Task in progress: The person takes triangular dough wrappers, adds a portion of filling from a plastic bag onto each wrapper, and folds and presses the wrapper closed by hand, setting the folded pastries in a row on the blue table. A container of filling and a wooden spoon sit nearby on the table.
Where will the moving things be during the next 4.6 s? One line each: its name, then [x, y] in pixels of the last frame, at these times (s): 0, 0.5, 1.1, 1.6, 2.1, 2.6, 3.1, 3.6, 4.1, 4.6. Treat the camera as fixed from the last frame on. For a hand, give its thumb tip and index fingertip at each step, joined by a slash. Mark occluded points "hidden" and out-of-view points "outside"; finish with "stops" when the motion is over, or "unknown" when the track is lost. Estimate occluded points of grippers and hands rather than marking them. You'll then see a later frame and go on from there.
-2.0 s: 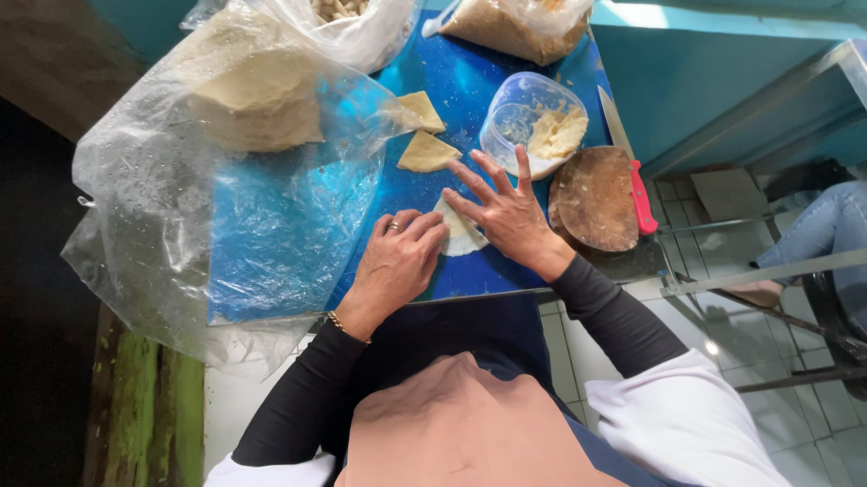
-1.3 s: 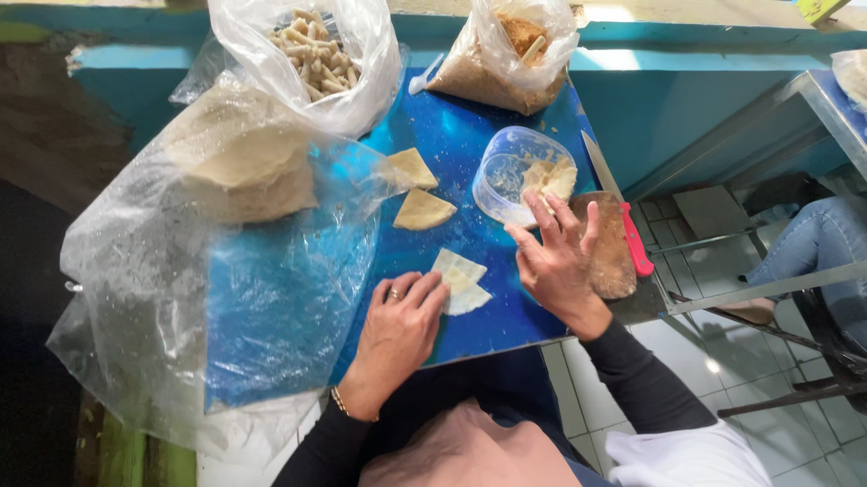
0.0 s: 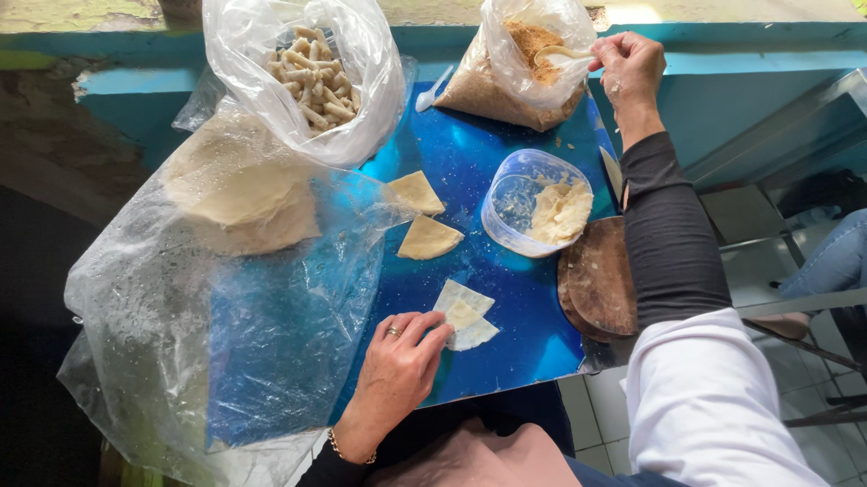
small pale plastic spoon: [566, 55] [545, 75] [567, 79] [491, 314] [480, 338] [486, 344] [577, 52] hidden hidden hidden
left hand: [435, 348]/[445, 328] [432, 348]/[442, 331] [432, 352]/[445, 332] [427, 334]/[433, 321] [434, 333]/[444, 318] [439, 337]/[446, 323] [437, 338]/[431, 331] [438, 337]/[430, 330] [439, 326]/[430, 324] [450, 328]/[442, 327]
right hand: [599, 38]/[594, 48] [549, 49]/[546, 55] [607, 66]/[602, 73] [523, 279]/[516, 279] [504, 326]/[498, 319] [515, 329]/[511, 324] [619, 46]/[609, 39] [540, 260]/[533, 259] [487, 329]/[493, 322] [486, 327]/[494, 310]

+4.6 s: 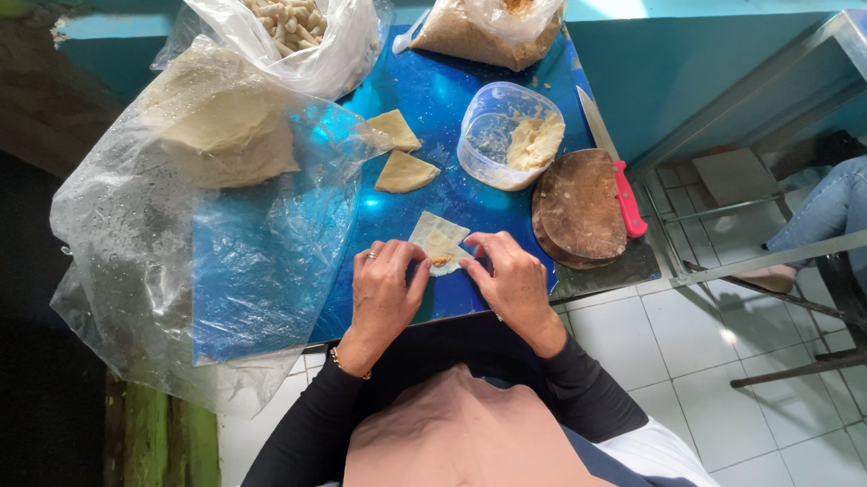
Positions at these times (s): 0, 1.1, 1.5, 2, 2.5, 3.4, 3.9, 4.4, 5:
right hand: [464, 262]/[471, 246] [454, 271]/[454, 255] [447, 265]/[444, 246] [443, 266]/[439, 256] [435, 253]/[441, 247] [443, 251]/[445, 245] [448, 272]/[452, 267] [449, 284]/[451, 273] [450, 268]/[453, 261]

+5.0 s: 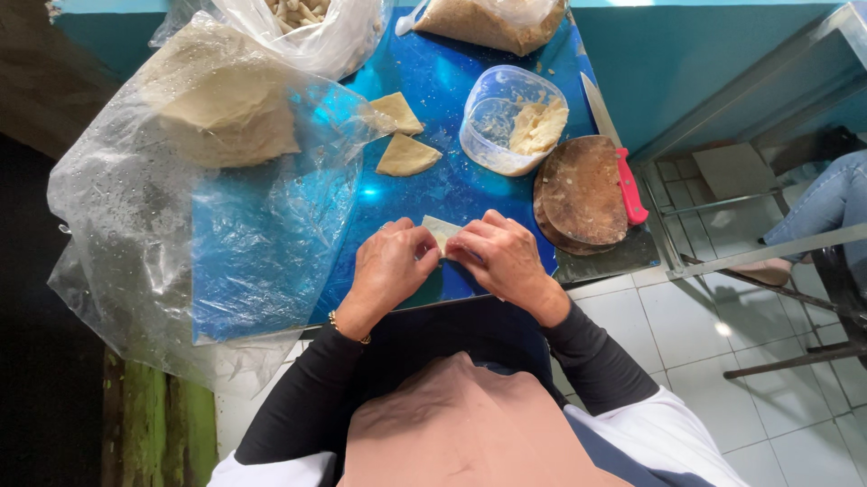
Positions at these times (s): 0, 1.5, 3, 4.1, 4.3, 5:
thin triangular dough wrapper: [443, 253] [439, 251] [419, 247] [411, 252] [431, 285] [428, 288]
left hand: [434, 251]/[428, 252] [432, 245]/[431, 245] [423, 231]/[418, 234] [406, 255]/[398, 256] [427, 292]/[416, 295] [416, 303]/[415, 287]
right hand: [452, 255]/[455, 248] [458, 267]/[432, 258] [482, 265]/[461, 251] [476, 261]/[454, 240] [471, 261]/[457, 237] [441, 295]/[443, 287]

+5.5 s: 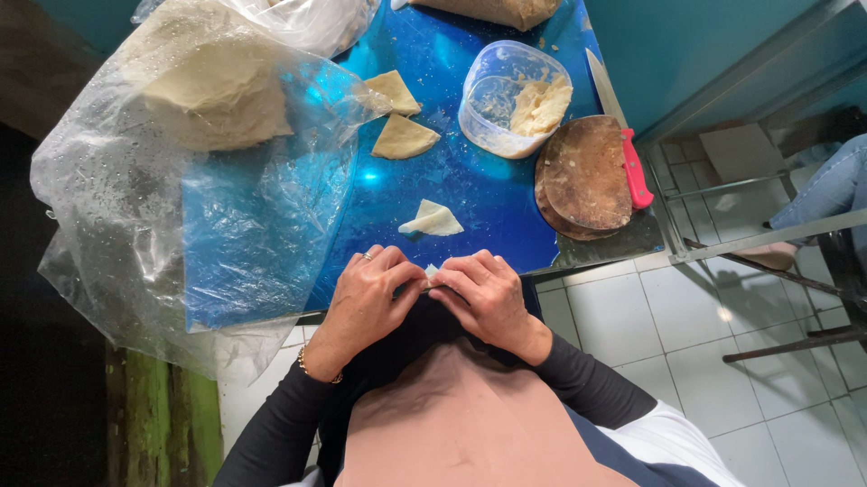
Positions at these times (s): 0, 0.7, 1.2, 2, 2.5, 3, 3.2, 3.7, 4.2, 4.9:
thin triangular dough wrapper: [429, 276] [438, 270] [438, 254] hidden hidden hidden hidden hidden hidden hidden
left hand: [421, 282]/[418, 282] [433, 276]/[425, 267] [430, 255]/[422, 255] [406, 226]/[402, 211] [412, 255]/[405, 251] [417, 264]/[408, 254] [419, 264]/[410, 253] [422, 264]/[420, 245] [420, 265]/[419, 243] [416, 271]/[409, 259]
right hand: [435, 291]/[439, 281] [442, 268]/[443, 259] [481, 244]/[481, 233] [452, 239]/[453, 227] [474, 235]/[470, 228] [523, 145]/[526, 141] [522, 148]/[525, 148] [477, 212]/[447, 200] [476, 210]/[443, 201] outside

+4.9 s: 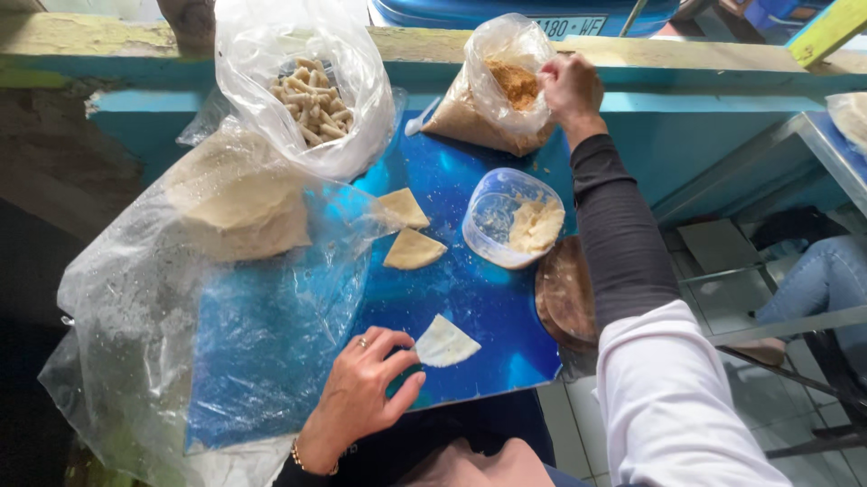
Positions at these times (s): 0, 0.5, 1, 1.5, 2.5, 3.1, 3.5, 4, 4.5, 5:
small pale plastic spoon: [542, 77] hidden hidden hidden [548, 98] [530, 131] [456, 323] [461, 326] [466, 320] [544, 95]
left hand: [420, 378]/[413, 365] [422, 387]/[414, 371] [422, 387]/[414, 372] [422, 383]/[414, 370] [419, 367]/[411, 358] [417, 362]/[413, 349] [416, 351]/[423, 328] [432, 362]/[445, 333] [430, 365]/[438, 344] [424, 358]/[427, 344]
right hand: [536, 72]/[538, 67] [509, 108]/[524, 106] [524, 128]/[533, 113] [517, 97]/[520, 100] [567, 90]/[570, 95] [549, 129]/[544, 137] [484, 309]/[485, 307] [480, 322]/[483, 319] [492, 311]/[494, 309] [572, 91]/[566, 97]

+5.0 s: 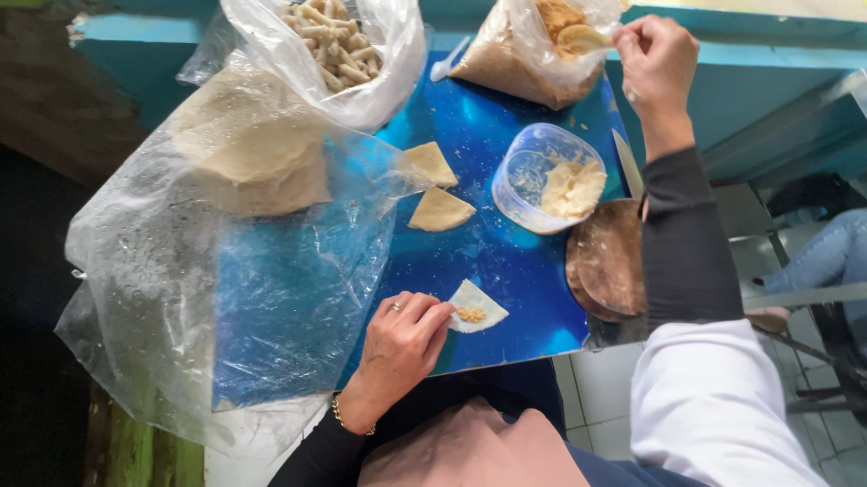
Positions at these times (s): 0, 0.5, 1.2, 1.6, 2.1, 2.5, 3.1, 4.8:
thin triangular dough wrapper: [473, 308] [473, 308] [466, 300] [466, 296] [463, 291] [459, 283] [465, 283] hidden
left hand: [446, 323]/[449, 310] [440, 313]/[433, 304] [449, 303]/[440, 303] [462, 315]/[454, 304] [451, 309]/[449, 305] [450, 292]/[449, 291] [456, 291]/[454, 290] [430, 255]/[432, 247]
right hand: [620, 35]/[612, 41] [601, 69]/[593, 50] [489, 305]/[499, 297] [472, 309]/[483, 293] [465, 320]/[464, 303] [461, 297]/[470, 288] [467, 286]/[471, 278] [433, 51]/[436, 51]

